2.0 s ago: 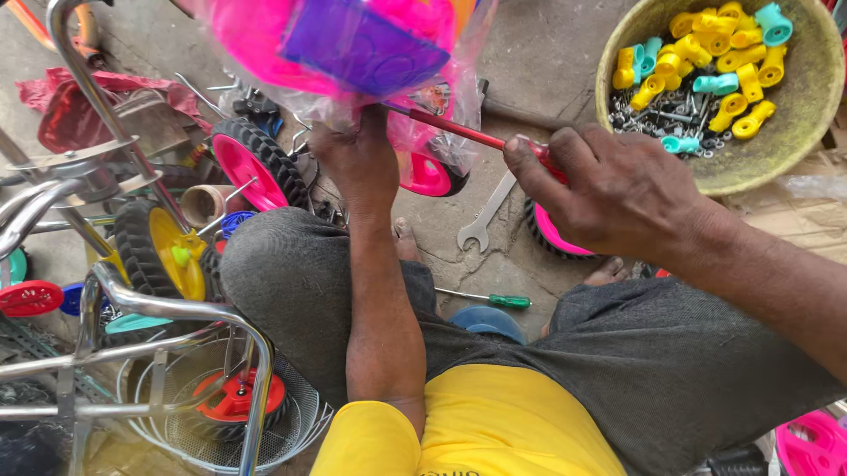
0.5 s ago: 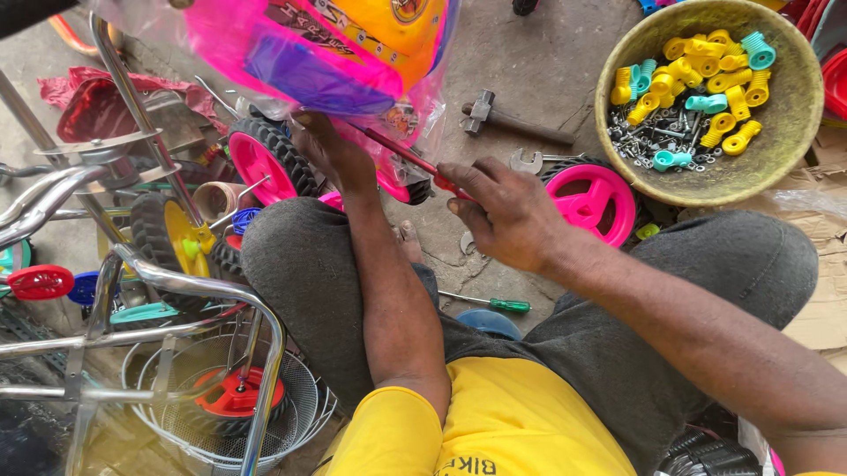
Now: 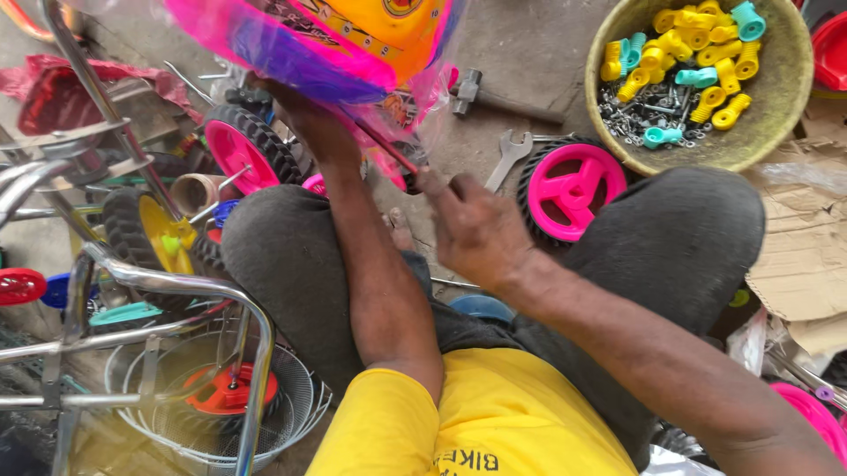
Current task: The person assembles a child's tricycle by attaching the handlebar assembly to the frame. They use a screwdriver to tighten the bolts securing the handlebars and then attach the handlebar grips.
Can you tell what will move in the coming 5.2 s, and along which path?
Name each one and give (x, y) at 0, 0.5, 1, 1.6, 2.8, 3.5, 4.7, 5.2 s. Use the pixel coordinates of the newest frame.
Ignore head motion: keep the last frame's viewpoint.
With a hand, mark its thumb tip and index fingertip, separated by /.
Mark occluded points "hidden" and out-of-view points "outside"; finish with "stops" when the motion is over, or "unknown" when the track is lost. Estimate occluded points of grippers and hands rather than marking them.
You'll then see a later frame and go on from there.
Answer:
red-handled screwdriver: (408, 164) (468, 171) (479, 155) (470, 147) (470, 161) (473, 160) (488, 162) (509, 185)
tricycle with plastic-wrapped pink handlebar fairing: (324, 46) (416, 51) (447, 35) (430, 28) (463, 108) (448, 112) (460, 103) (461, 96)
left hand: (265, 90)/(307, 67) (341, 69)/(343, 43) (344, 56)/(350, 22) (349, 59)/(374, 33) (359, 49)/(388, 48) (354, 56)/(371, 41) (385, 74)/(376, 55) (388, 105)/(394, 74)
right hand: (438, 212)/(423, 171) (482, 177)/(470, 163) (493, 163)/(485, 149) (479, 185)/(480, 145) (480, 169)/(474, 150) (485, 166)/(478, 145) (506, 172)/(494, 155) (524, 197)/(513, 180)

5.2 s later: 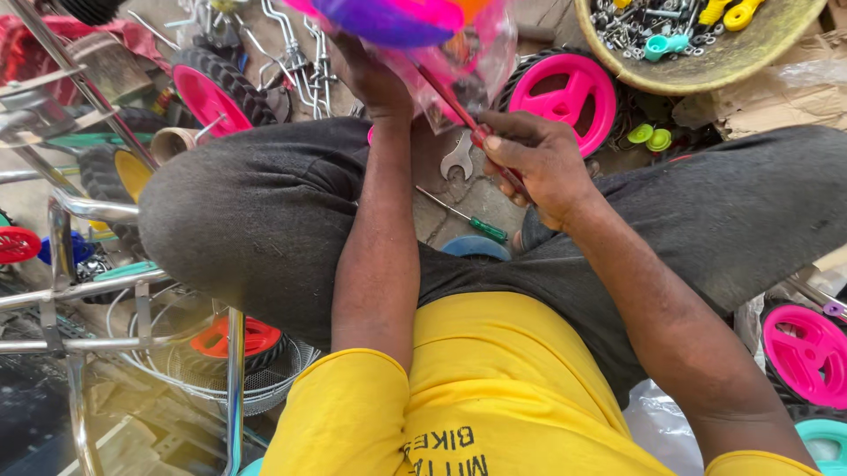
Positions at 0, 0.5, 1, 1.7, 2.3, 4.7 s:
red-handled screwdriver: (476, 130) (473, 124) (465, 115) (456, 97) (451, 86) (427, 96)
tricycle with plastic-wrapped pink handlebar fairing: (404, 24) (403, 25) (407, 23) (423, 5) (423, 5) hidden
left hand: (337, 46)/(343, 8) (358, 27)/(322, 6) (323, 24)/outside (436, 114)/(430, 114) (465, 106)/(456, 112) unknown
right hand: (493, 143)/(482, 123) (490, 128)/(482, 104) (482, 124)/(473, 102) (472, 105)/(462, 85) (469, 99)/(459, 77) (428, 111)/(444, 86)

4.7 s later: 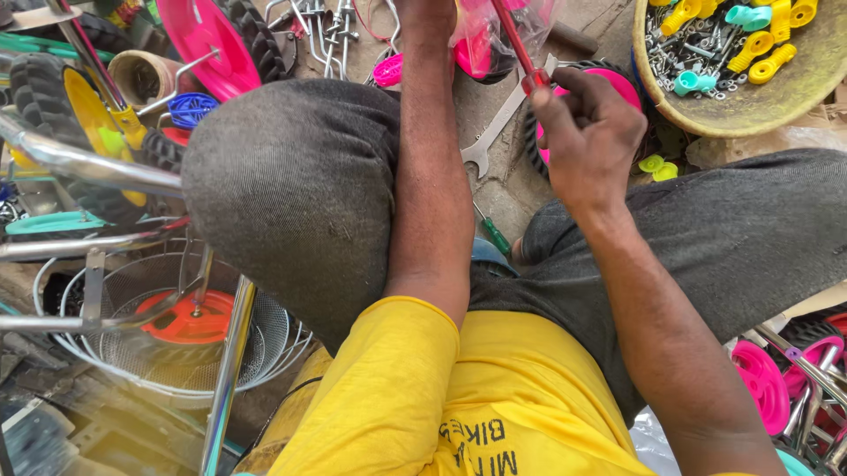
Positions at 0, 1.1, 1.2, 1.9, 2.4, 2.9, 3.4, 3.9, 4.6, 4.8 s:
red-handled screwdriver: (532, 77) (545, 75) (547, 75) (549, 74) (562, 71) (562, 67) (595, 31) (590, 46) (600, 44) (603, 41)
right hand: (532, 95)/(552, 71) (550, 108)/(559, 71) (552, 110)/(562, 73) (557, 107)/(564, 68) (569, 100)/(576, 68) (564, 90)/(581, 66) (606, 73)/(615, 26) (622, 57)/(603, 49) (632, 52)/(614, 45) (631, 53)/(615, 45)

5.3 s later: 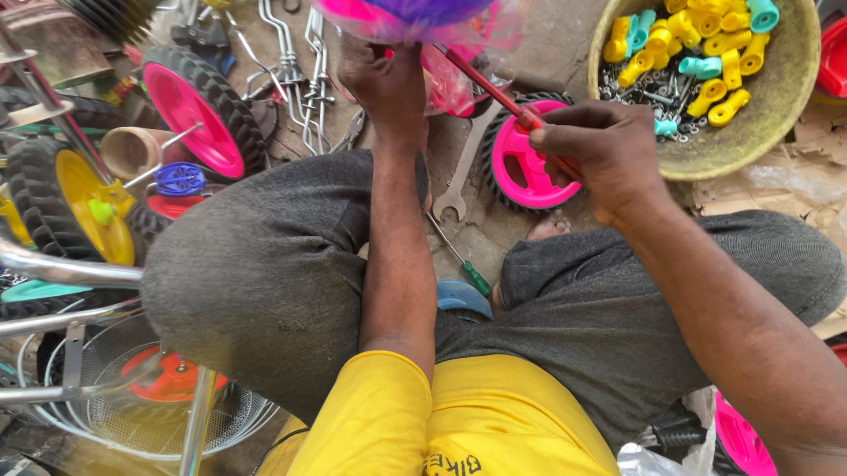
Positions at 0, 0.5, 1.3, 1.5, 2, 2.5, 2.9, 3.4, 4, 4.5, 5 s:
red-handled screwdriver: (524, 118) (525, 116) (500, 123) (503, 125) (501, 126) (500, 124) (508, 122) (513, 130) (516, 116) (531, 122) (537, 129)
tricycle with plastic-wrapped pink handlebar fairing: (413, 19) (437, 23) (446, 15) (451, 20) (444, 27) (460, 19) (455, 14) (467, 0) outside outside outside
left hand: (412, 31)/(403, 18) (395, 29)/(397, 32) (399, 53)/(388, 58) (391, 49)/(385, 57) (390, 53)/(392, 71) (437, 41)/(418, 37) (423, 28)/(414, 20) (433, 29)/(422, 8) (421, 74)/(421, 48) (434, 55)/(416, 31) (429, 55)/(419, 38)
right hand: (539, 134)/(541, 123) (549, 135)/(550, 126) (541, 158)/(534, 135) (540, 155)/(532, 135) (540, 151)/(533, 135) (540, 155)/(533, 139) (565, 128)/(541, 138) (555, 155)/(536, 147) (545, 155)/(557, 130) (550, 163)/(552, 125) (564, 146)/(564, 132)

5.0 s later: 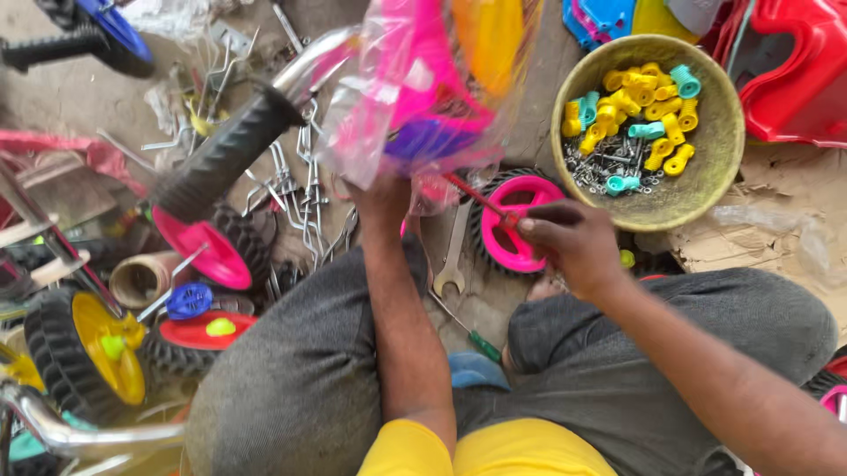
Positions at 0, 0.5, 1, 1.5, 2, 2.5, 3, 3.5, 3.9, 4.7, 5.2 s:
red-handled screwdriver: (508, 217) (504, 221) (493, 222) (476, 251) (443, 331) stops
tricycle with plastic-wrapped pink handlebar fairing: (430, 90) (432, 91) (388, 98) (364, 91) (348, 78) (372, 97) (352, 103) (330, 107) (318, 118) (286, 77) (316, 112)
left hand: (402, 154)/(391, 144) (396, 159)/(395, 146) (388, 147)/(384, 127) (385, 133)/(367, 123) (307, 136)/(306, 130) (371, 193)/(364, 191) (360, 180)/(354, 163) (352, 185)/(352, 164) (417, 187)/(369, 180) (377, 178)/(350, 171) (362, 178)/(310, 149)
right hand: (534, 213)/(531, 199) (520, 231)/(519, 211) (508, 229)/(498, 228) (490, 248)/(477, 233) (490, 140)/(504, 103) (432, 181)/(433, 149) (404, 193)/(415, 183) (409, 214)/(397, 180) (391, 195)/(375, 183) (369, 190)/(360, 165) (363, 227)/(339, 222)

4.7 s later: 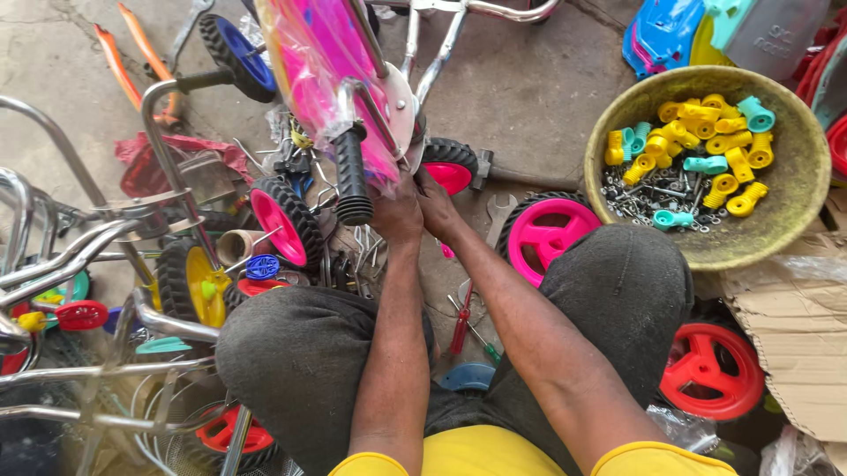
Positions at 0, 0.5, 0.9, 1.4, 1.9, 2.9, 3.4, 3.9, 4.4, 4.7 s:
tricycle with plastic-wrapped pink handlebar fairing: (351, 95) (321, 94) (299, 109) (293, 111) (286, 127) (288, 108) (320, 77) (313, 53) (314, 55) (334, 52)
left hand: (403, 170)/(384, 162) (334, 129)/(310, 111) (297, 138)/(281, 112) (299, 148)/(253, 126) (273, 147)/(252, 155) (293, 151)/(266, 141) (356, 130)/(306, 95) (360, 115)/(327, 125) (283, 142)/(314, 120) (335, 137)/(335, 123)
right hand: (401, 182)/(403, 166) (353, 177)/(344, 175) (328, 190)/(326, 183) (327, 201)/(321, 191) (324, 207)/(310, 196) (333, 208)/(319, 185) (365, 178)/(356, 157) (367, 179)/(359, 175) (363, 182)/(360, 183) (373, 180)/(368, 180)

